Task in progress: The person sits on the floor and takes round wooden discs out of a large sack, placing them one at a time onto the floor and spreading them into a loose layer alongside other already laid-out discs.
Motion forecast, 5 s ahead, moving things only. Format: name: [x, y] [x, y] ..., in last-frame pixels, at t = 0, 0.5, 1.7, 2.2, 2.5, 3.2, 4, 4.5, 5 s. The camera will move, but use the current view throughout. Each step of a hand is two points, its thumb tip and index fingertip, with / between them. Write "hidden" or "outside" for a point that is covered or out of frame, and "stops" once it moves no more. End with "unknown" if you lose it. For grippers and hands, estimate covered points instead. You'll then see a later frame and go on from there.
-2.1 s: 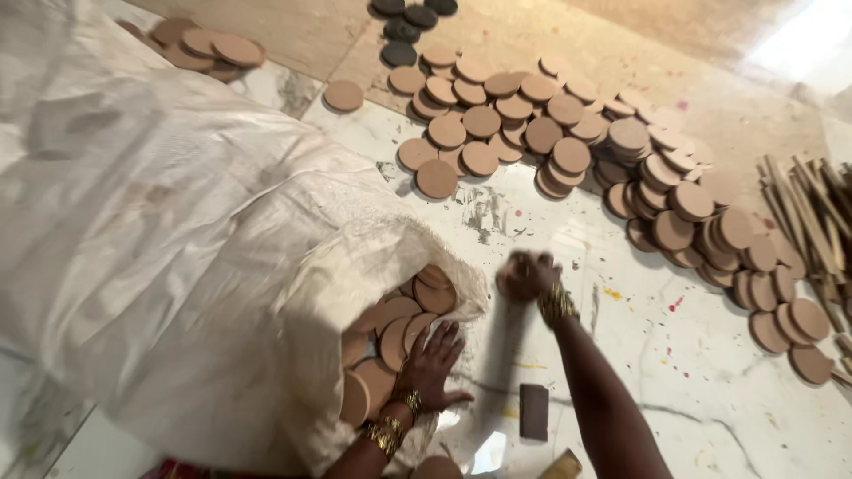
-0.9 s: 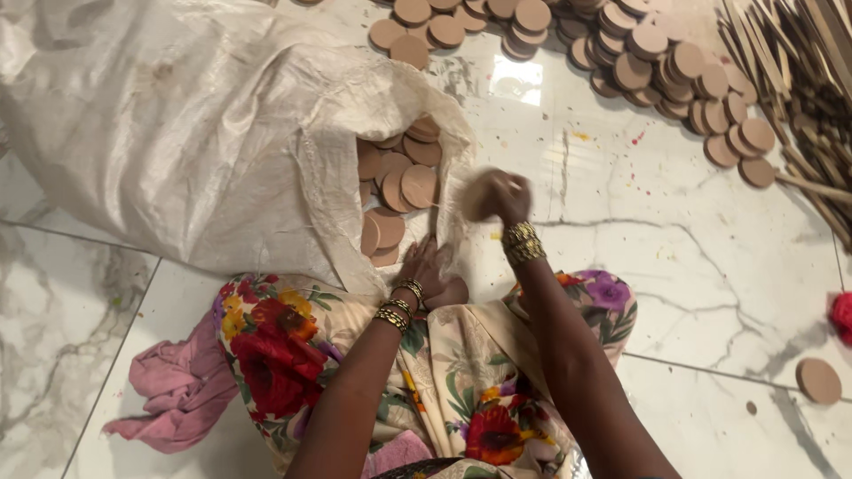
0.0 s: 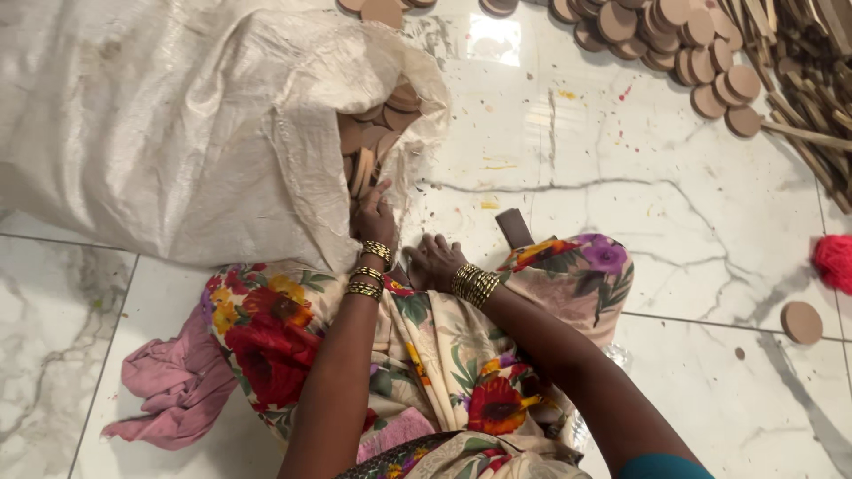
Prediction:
large white woven sack: [213, 133] [217, 131] [205, 121] [223, 121] [224, 125] [221, 134] [218, 125] [218, 121] [216, 112]
round wooden disc: [423, 270] [483, 201] [403, 162] hidden hidden hidden hidden hidden hidden
left hand: [384, 193]/[390, 175] [419, 228]/[435, 218] [424, 220]/[431, 216] [412, 225]/[430, 217] [410, 223]/[427, 219] stops
right hand: [420, 279]/[402, 248] [468, 202]/[483, 166] [381, 140]/[377, 115] [485, 175]/[475, 167] [479, 184]/[464, 170] [452, 200]/[448, 186] [449, 213]/[445, 194] stops

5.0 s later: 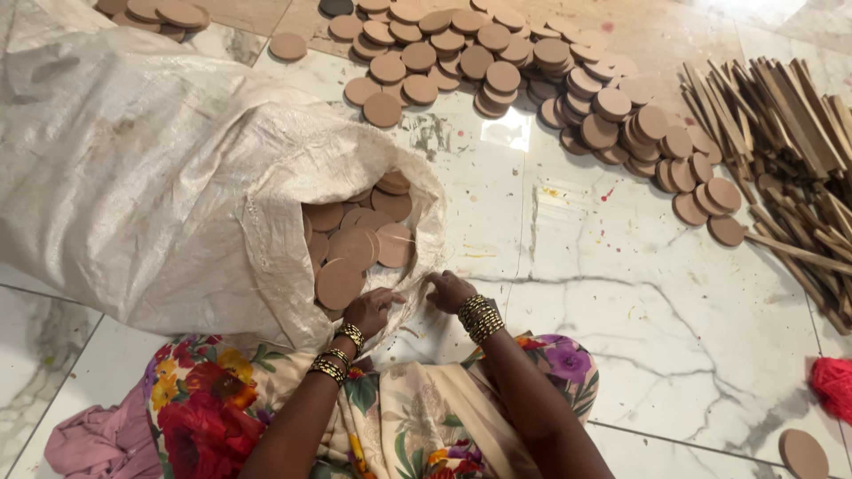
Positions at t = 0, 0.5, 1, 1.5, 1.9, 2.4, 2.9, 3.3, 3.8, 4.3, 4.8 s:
large white woven sack: [213, 186] [208, 187] [209, 187] [208, 188] [208, 188] [212, 188] [223, 190] [211, 191] [172, 191] [150, 203] [176, 195]
dark rectangular sanding block: hidden hidden hidden hidden hidden hidden hidden [478, 317] [471, 267] stops
left hand: [381, 308]/[403, 301] [384, 306]/[403, 300] [380, 308]/[403, 301] [380, 308]/[403, 301] [381, 306]/[403, 300] [380, 308]/[403, 301] [386, 300]/[406, 288] [346, 245]/[352, 223] [357, 228]/[349, 193] [252, 217]/[228, 183] [328, 242]/[324, 203]
right hand: [429, 298]/[426, 279] [428, 298]/[426, 279] [429, 298]/[426, 279] [429, 297]/[426, 279] [428, 298]/[427, 279] [427, 299]/[424, 280] [427, 298]/[424, 279] [474, 325]/[479, 295] [340, 265]/[364, 256] [368, 240]/[372, 232] [325, 235]/[338, 203]

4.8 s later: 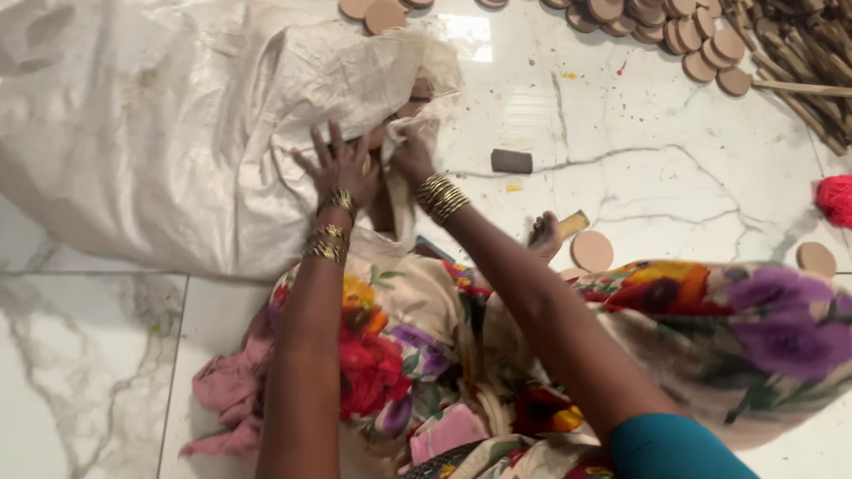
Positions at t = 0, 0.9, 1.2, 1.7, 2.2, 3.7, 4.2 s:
large white woven sack: [226, 140] [211, 117] [207, 115] [226, 101] [302, 126] [329, 88] [339, 89]
left hand: [380, 162]/[365, 123] [340, 93]/[310, 76] [332, 77]/[298, 58] [332, 109]/[329, 109] [478, 118]/[469, 92] [473, 49]/[460, 29] [474, 47]/[456, 22]
right hand: [382, 151]/[386, 117] [409, 34]/[402, 27] [446, 47]/[440, 37] [478, 127]/[473, 125] [479, 117]/[475, 116] outside [497, 22]/[491, 9]

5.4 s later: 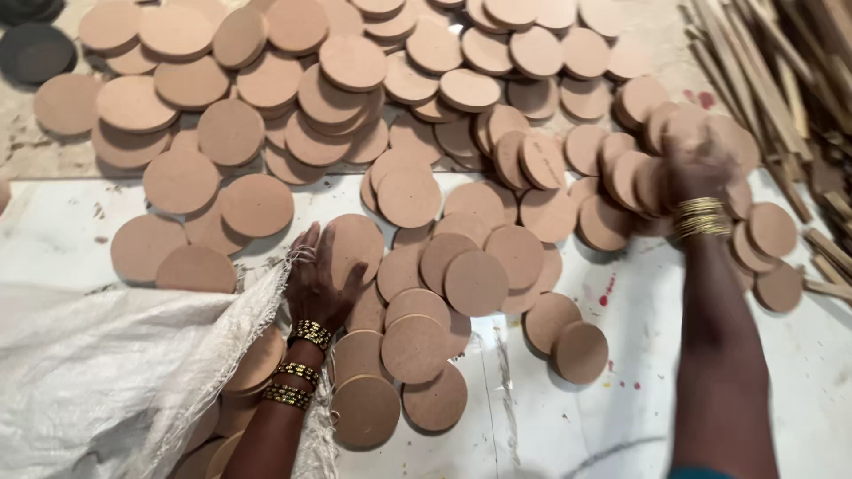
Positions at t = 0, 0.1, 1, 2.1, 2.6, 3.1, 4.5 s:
large white woven sack: [133, 386] [128, 386] [151, 378] outside outside outside outside
round wooden disc: hidden hidden hidden hidden hidden [396, 464] [419, 464]
round wooden disc: hidden hidden [762, 222] [667, 286] stops
left hand: [364, 264]/[329, 225] [365, 263]/[328, 225] [363, 266]/[326, 227] [369, 387]/[345, 348] outside outside/[294, 453] outside/[333, 445]
right hand: [672, 137]/[708, 131] [684, 135]/[706, 132] [753, 225]/[770, 228] [448, 305]/[434, 279] [435, 401]/[453, 352] [423, 420]/[433, 383] outside/[416, 428]

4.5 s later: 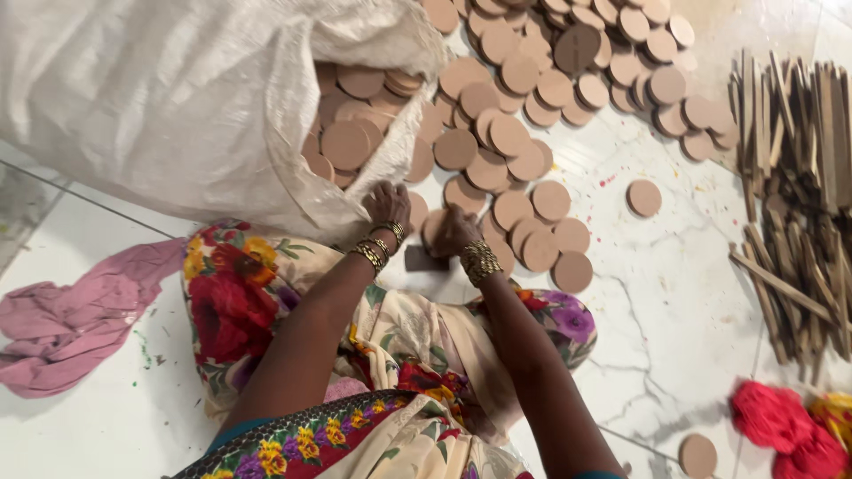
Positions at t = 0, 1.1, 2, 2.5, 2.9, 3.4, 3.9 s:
round wooden disc: [411, 210] [326, 143] hidden hidden hidden hidden hidden
round wooden disc: [438, 232] [345, 125] hidden hidden hidden hidden hidden
round wooden disc: [465, 194] [465, 194] [465, 196] [472, 201] [464, 208] [447, 209] [434, 217]
small stack of wooden discs: [514, 212] [513, 209] [496, 237] [512, 210] [508, 215] [488, 234] [474, 242]
left hand: [415, 226]/[398, 184] [344, 117]/[345, 119] [455, 213]/[453, 194] [481, 213]/[464, 170] [472, 222]/[452, 182] [454, 210]/[436, 190] [438, 210]/[422, 196]
right hand: [432, 252]/[448, 207] [512, 192]/[518, 183] [500, 233]/[519, 214] [523, 187]/[540, 178] [510, 203]/[519, 187] [494, 227]/[511, 188] [473, 238]/[488, 227]

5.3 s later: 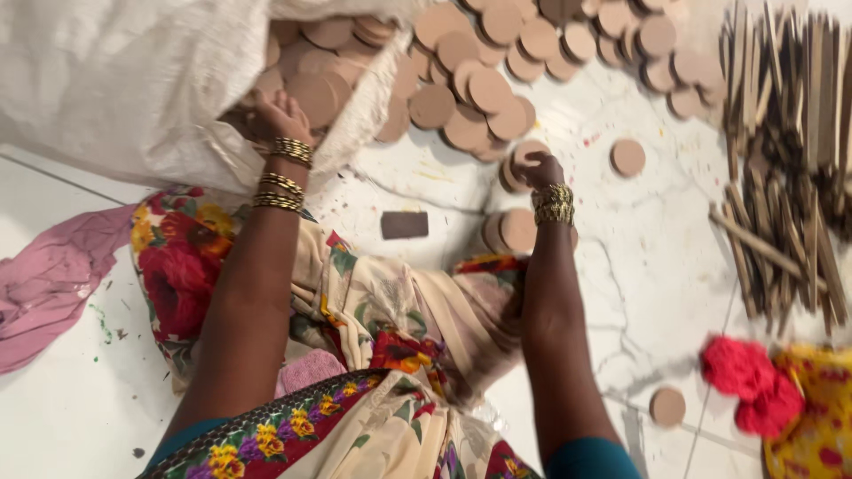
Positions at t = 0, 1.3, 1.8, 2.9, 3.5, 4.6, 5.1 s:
small stack of wooden discs: hidden [560, 223] [542, 206] [441, 157] [443, 150] [403, 115] hidden
round wooden disc: [391, 120] [403, 169] [406, 171] [407, 176] [416, 145] hidden hidden
round wooden disc: [516, 230] [516, 230] [516, 230] [441, 192] hidden [392, 210] [392, 210]
left hand: [243, 76]/[261, 83] [412, 198]/[403, 142] [410, 198]/[403, 150] [432, 191]/[387, 154] [437, 134]/[427, 136] [396, 93]/[383, 94] [228, 2]/[241, 12]
right hand: [513, 166]/[524, 158] [559, 208]/[568, 205] [533, 199]/[544, 195] [432, 177]/[452, 151] [452, 140]/[455, 140] [478, 118]/[456, 120] [408, 183]/[413, 168]

